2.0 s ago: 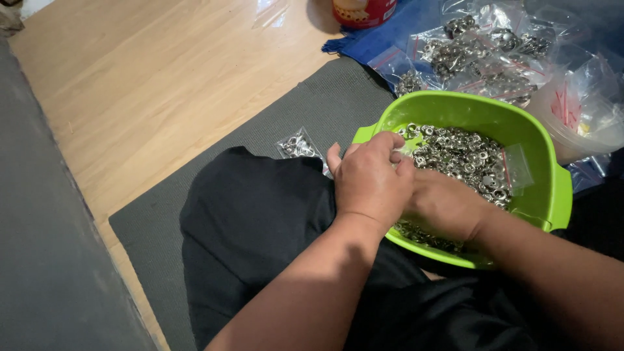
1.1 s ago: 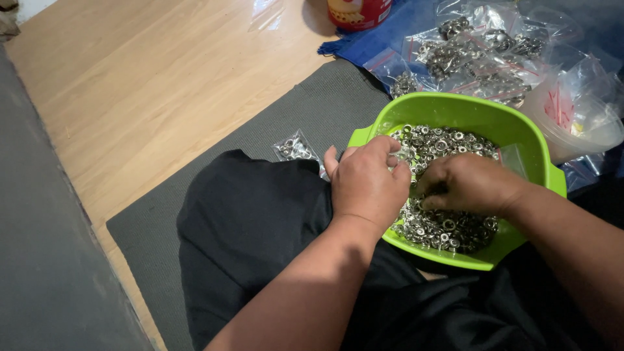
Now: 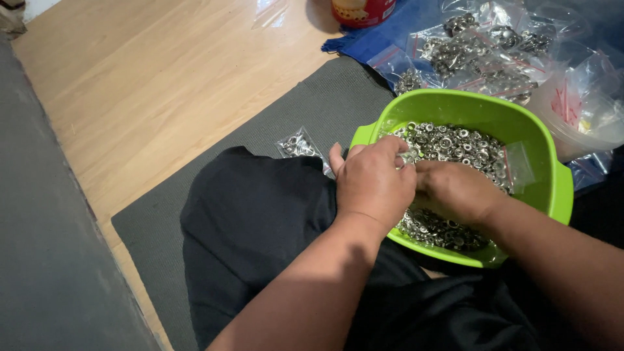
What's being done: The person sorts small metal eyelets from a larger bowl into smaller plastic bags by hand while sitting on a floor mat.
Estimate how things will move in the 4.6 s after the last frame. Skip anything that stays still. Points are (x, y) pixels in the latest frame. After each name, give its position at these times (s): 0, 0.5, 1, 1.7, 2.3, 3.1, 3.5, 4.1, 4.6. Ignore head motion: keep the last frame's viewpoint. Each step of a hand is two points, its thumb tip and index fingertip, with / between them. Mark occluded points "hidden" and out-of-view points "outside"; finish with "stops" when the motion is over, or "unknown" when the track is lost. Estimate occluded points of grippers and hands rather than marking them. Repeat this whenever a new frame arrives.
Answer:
right hand: (415, 202)/(412, 195) (439, 174)/(430, 168) (414, 198)/(416, 193) (421, 163)/(410, 164) (420, 183)/(400, 164) (411, 191)/(399, 175) (426, 188)/(420, 176) (433, 172)/(417, 146) (437, 175)/(427, 175)

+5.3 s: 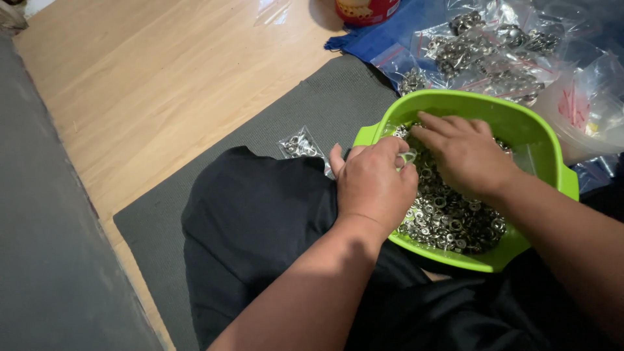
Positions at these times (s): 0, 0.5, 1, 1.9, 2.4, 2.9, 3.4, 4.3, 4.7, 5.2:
right hand: (441, 157)/(416, 129) (438, 156)/(431, 156) (418, 189)/(419, 185) (435, 151)/(428, 148) (415, 212)/(416, 199) (435, 230)/(433, 220) (418, 237)/(412, 220) (449, 189)/(436, 183) (439, 188)/(429, 180) (439, 191)/(428, 184)

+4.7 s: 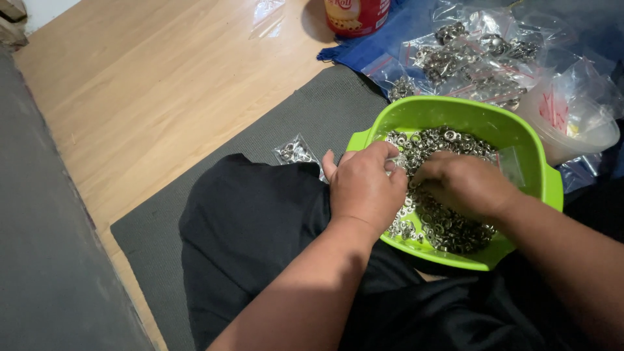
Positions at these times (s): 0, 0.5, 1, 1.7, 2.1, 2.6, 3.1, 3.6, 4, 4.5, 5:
left hand: (392, 170)/(396, 158) (391, 171)/(395, 159) (393, 172)/(395, 160) (396, 176)/(399, 162) (400, 180)/(400, 162) (398, 183)/(403, 165) (399, 185)/(397, 165) (400, 179)/(399, 161) (400, 180)/(399, 162) (397, 175)/(399, 170) (401, 181)/(402, 162)
right hand: (430, 191)/(421, 183) (431, 193)/(421, 187) (449, 181)/(439, 178) (419, 180)/(411, 170) (433, 171)/(432, 163) (433, 147)/(430, 140) (416, 165)/(405, 156) (409, 217)/(418, 214) (418, 193)/(421, 190) (398, 175)/(393, 170) (472, 156)/(451, 133)

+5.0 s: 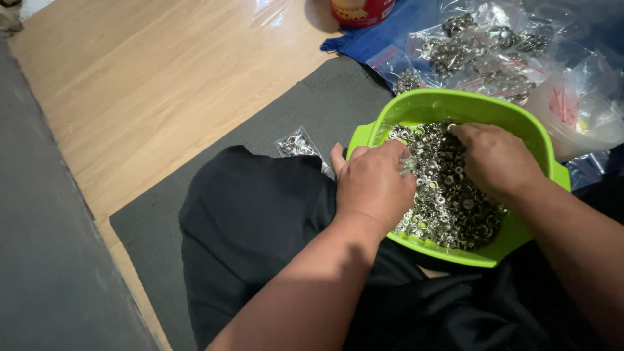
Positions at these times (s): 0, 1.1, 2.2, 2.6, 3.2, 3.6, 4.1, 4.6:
right hand: (478, 153)/(456, 129) (461, 162)/(466, 150) (453, 148)/(451, 143) (424, 162)/(414, 153) (457, 161)/(447, 155) (455, 203)/(450, 192) (456, 180)/(449, 173) (432, 232)/(447, 221)

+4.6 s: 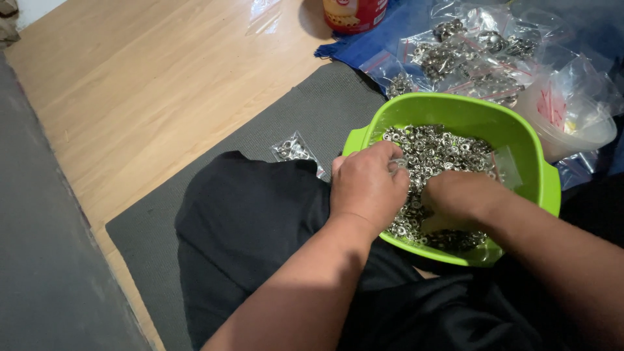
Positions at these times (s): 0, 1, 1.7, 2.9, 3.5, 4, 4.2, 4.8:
right hand: (428, 231)/(442, 220) (459, 164)/(453, 166) (449, 223)/(449, 221) (448, 177)/(437, 173) (425, 198)/(416, 192) (438, 165)/(434, 160) (431, 160)/(427, 152) (456, 149)/(450, 143)

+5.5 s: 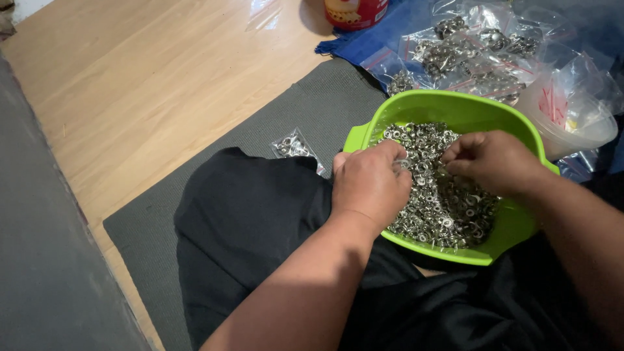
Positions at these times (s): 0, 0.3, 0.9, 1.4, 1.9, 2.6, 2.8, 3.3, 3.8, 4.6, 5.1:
small metal eyelet: hidden hidden hidden hidden hidden (445, 151) (428, 143) hidden hidden hidden hidden
right hand: (451, 173)/(446, 172) (465, 183)/(458, 175) (444, 159)/(447, 150) (452, 146)/(448, 143) (454, 155)/(448, 154) (449, 143)/(454, 159) (435, 141)/(438, 148) (450, 186)/(446, 175) (436, 186)/(433, 170) (417, 179)/(411, 181) (432, 172)/(419, 175)

